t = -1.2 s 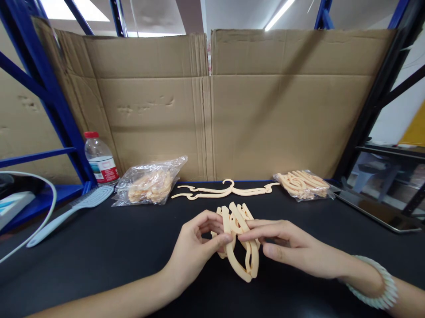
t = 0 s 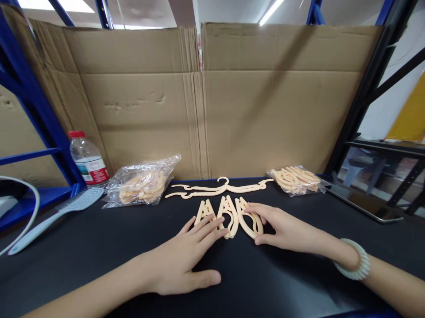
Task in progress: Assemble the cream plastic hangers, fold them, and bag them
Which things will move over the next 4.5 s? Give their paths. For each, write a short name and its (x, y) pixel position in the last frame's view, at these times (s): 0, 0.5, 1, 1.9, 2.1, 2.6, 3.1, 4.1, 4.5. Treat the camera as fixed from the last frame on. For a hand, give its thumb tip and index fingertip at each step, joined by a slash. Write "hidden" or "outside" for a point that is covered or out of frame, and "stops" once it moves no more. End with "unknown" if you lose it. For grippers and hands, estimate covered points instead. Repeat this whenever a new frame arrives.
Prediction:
cream folding plastic hanger: (222, 190) (222, 190) (222, 190) (225, 192) (225, 191) (227, 188) (226, 182) (225, 186) (221, 190)
left hand: (218, 280)/(231, 232) (195, 208)/(201, 205) (188, 209)/(197, 205) (188, 210)/(197, 208) (188, 210)/(197, 208) (188, 209)/(196, 204) (190, 202)/(192, 197) (183, 192)/(171, 176) (197, 204)/(191, 186)
right hand: (255, 243)/(243, 211) (258, 203)/(255, 200) (260, 205)/(255, 204) (261, 196)/(255, 192) (260, 196)/(257, 195) (261, 193)/(260, 196) (265, 187)/(264, 190) (276, 186)/(273, 188) (275, 187)/(269, 187)

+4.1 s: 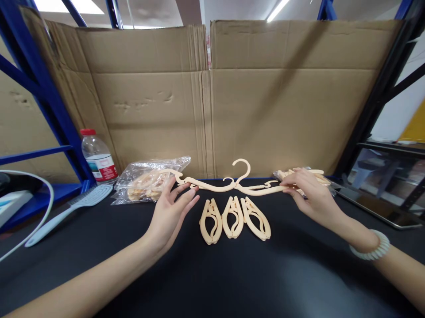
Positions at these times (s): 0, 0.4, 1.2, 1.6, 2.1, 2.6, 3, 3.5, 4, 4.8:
cream folding plastic hanger: (211, 222) (211, 222) (211, 222) (211, 222) (211, 222) (211, 222) (211, 222) (211, 222) (211, 222) (212, 213)
cream folding plastic hanger: (236, 185) (233, 189) (235, 188) (239, 199) (246, 246) (241, 240) (241, 231) (243, 239) (242, 237) (278, 216)
left hand: (191, 190)/(179, 174) (206, 203)/(200, 185) (208, 206)/(208, 196) (208, 204)/(206, 193) (224, 217)/(219, 205) (229, 222)/(217, 219) (231, 227)/(227, 225) (234, 230)/(229, 230) (233, 232)/(230, 234) (235, 266)/(242, 231)
right hand: (286, 187)/(283, 189) (286, 188)/(278, 188) (282, 189)/(272, 187) (277, 191)/(272, 185) (262, 213)/(265, 212) (261, 245)/(240, 230) (261, 244)/(240, 226) (265, 262)/(244, 240) (265, 253)/(241, 239) (281, 240)/(265, 203)

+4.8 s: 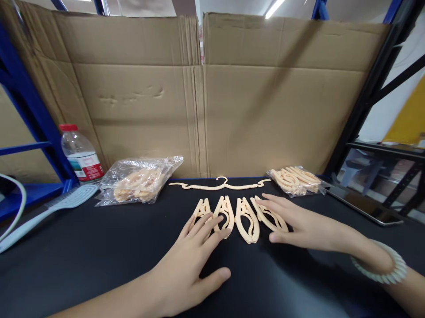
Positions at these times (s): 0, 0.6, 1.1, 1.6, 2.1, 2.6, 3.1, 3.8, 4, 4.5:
cream folding plastic hanger: (201, 215) (192, 212) (188, 215) stops
cream folding plastic hanger: (224, 216) (214, 210) (209, 209) stops
cream folding plastic hanger: (247, 220) (234, 213) (230, 212) stops
cream folding plastic hanger: (270, 216) (255, 211) (251, 209) stops
cream folding plastic hanger: (224, 185) (224, 185) (224, 185) (223, 186) (224, 180) (242, 159) (223, 193) (222, 191) (220, 193) (223, 196)
left hand: (225, 270)/(233, 233) (224, 265)/(226, 224) (200, 212)/(204, 202) (189, 200)/(193, 199) (188, 199)/(191, 198) (190, 196)/(190, 192) (205, 216)/(205, 196) (196, 206)/(190, 198) stops
right hand: (272, 241)/(257, 203) (245, 264)/(230, 218) (254, 191)/(245, 185) (250, 187)/(245, 188) (251, 182)/(250, 185) (278, 172)/(276, 174) (268, 200)/(263, 200) (277, 194)/(269, 190) (277, 195)/(266, 191) (270, 197)/(266, 185)

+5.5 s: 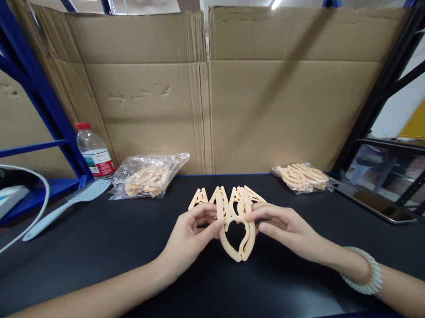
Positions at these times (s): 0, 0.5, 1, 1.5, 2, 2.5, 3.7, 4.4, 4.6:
cream folding plastic hanger: (199, 202) (199, 202) (199, 202) (199, 202) (199, 202) (196, 203) (196, 190) stops
cream folding plastic hanger: (218, 200) (218, 200) (218, 200) (218, 200) (218, 200) (216, 203) (214, 186) stops
cream folding plastic hanger: (256, 199) (256, 199) (256, 199) (256, 199) (256, 199) (256, 199) (245, 185) stops
cream folding plastic hanger: (236, 228) (235, 225) (234, 226) (250, 214) (277, 199) (274, 201) (262, 184) stops
clear plastic bag: (152, 171) (152, 171) (152, 171) (152, 171) (152, 171) (152, 171) (152, 171) (203, 182) (243, 221)
left hand: (226, 221)/(223, 215) (225, 222)/(225, 214) (227, 223)/(227, 214) (224, 224)/(227, 210) (217, 227)/(225, 217) (223, 243)/(228, 217) (194, 196)/(200, 188) (187, 196)/(200, 199) (208, 233)/(222, 244)
right hand: (259, 226)/(247, 222) (259, 240)/(238, 221) (259, 249)/(238, 229) (267, 216)/(249, 206) (272, 192)/(274, 199) (268, 207)/(266, 194) (249, 202)/(244, 196) (273, 176)/(270, 179) (272, 177)/(265, 177)

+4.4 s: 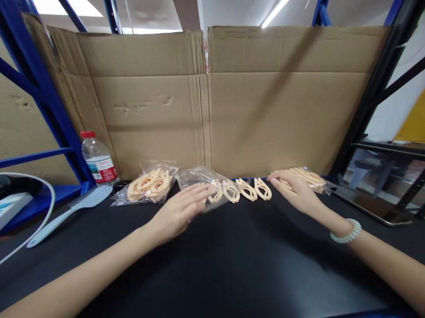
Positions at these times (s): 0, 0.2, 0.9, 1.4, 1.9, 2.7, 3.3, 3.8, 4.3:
cream folding plastic hanger: (262, 189) (262, 189) (262, 189) (262, 189) (262, 189) (262, 189) (262, 189) (262, 189) (282, 197)
clear plastic bag: (205, 187) (243, 225) (251, 240) (248, 239) (252, 252) (243, 239) (249, 232) (245, 234) (244, 239)
left hand: (190, 201)/(201, 204) (210, 236)/(223, 247) (222, 287)/(243, 263) (213, 220)/(219, 218) (214, 212)/(215, 207) (210, 205)/(213, 200) (224, 260)/(239, 236) (220, 259)/(238, 256) (220, 275)/(242, 262)
right hand: (272, 181)/(268, 183) (270, 182)/(263, 182) (255, 209)/(242, 200) (255, 201)/(250, 204) (253, 200)/(255, 203) (257, 196)/(258, 189) (261, 189)/(259, 187) (270, 185)/(253, 181) (299, 193)/(292, 195)

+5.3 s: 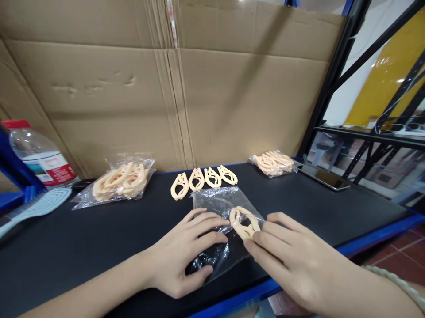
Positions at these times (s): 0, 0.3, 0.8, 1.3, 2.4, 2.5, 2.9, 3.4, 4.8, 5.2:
cream folding plastic hanger: (227, 175) (227, 175) (227, 175) (227, 175) (231, 176) (235, 177) (251, 176) (262, 273) (200, 217) (192, 215)
cream folding plastic hanger: (246, 224) (241, 214) (240, 216) (238, 213) (234, 206) stops
clear plastic bag: (224, 228) (222, 227) (222, 229) (221, 227) (226, 233) (227, 233) (225, 234) (224, 237) (213, 234) (211, 237)
left hand: (203, 269)/(231, 245) (202, 269)/(230, 246) (203, 269)/(230, 244) (203, 268)/(230, 245) (206, 260)/(226, 247) (206, 260)/(226, 247) (207, 253)/(225, 248) (207, 245)/(220, 248) (205, 250)/(217, 254) (199, 247)/(207, 256)
right hand: (258, 253)/(247, 251) (239, 232)/(244, 234) (255, 281)/(260, 264) (253, 269)/(248, 251) (233, 171)/(226, 171) (241, 173)/(235, 173) (264, 172)/(261, 177) outside/(314, 313) (219, 266)/(207, 251) (223, 229)/(215, 234)

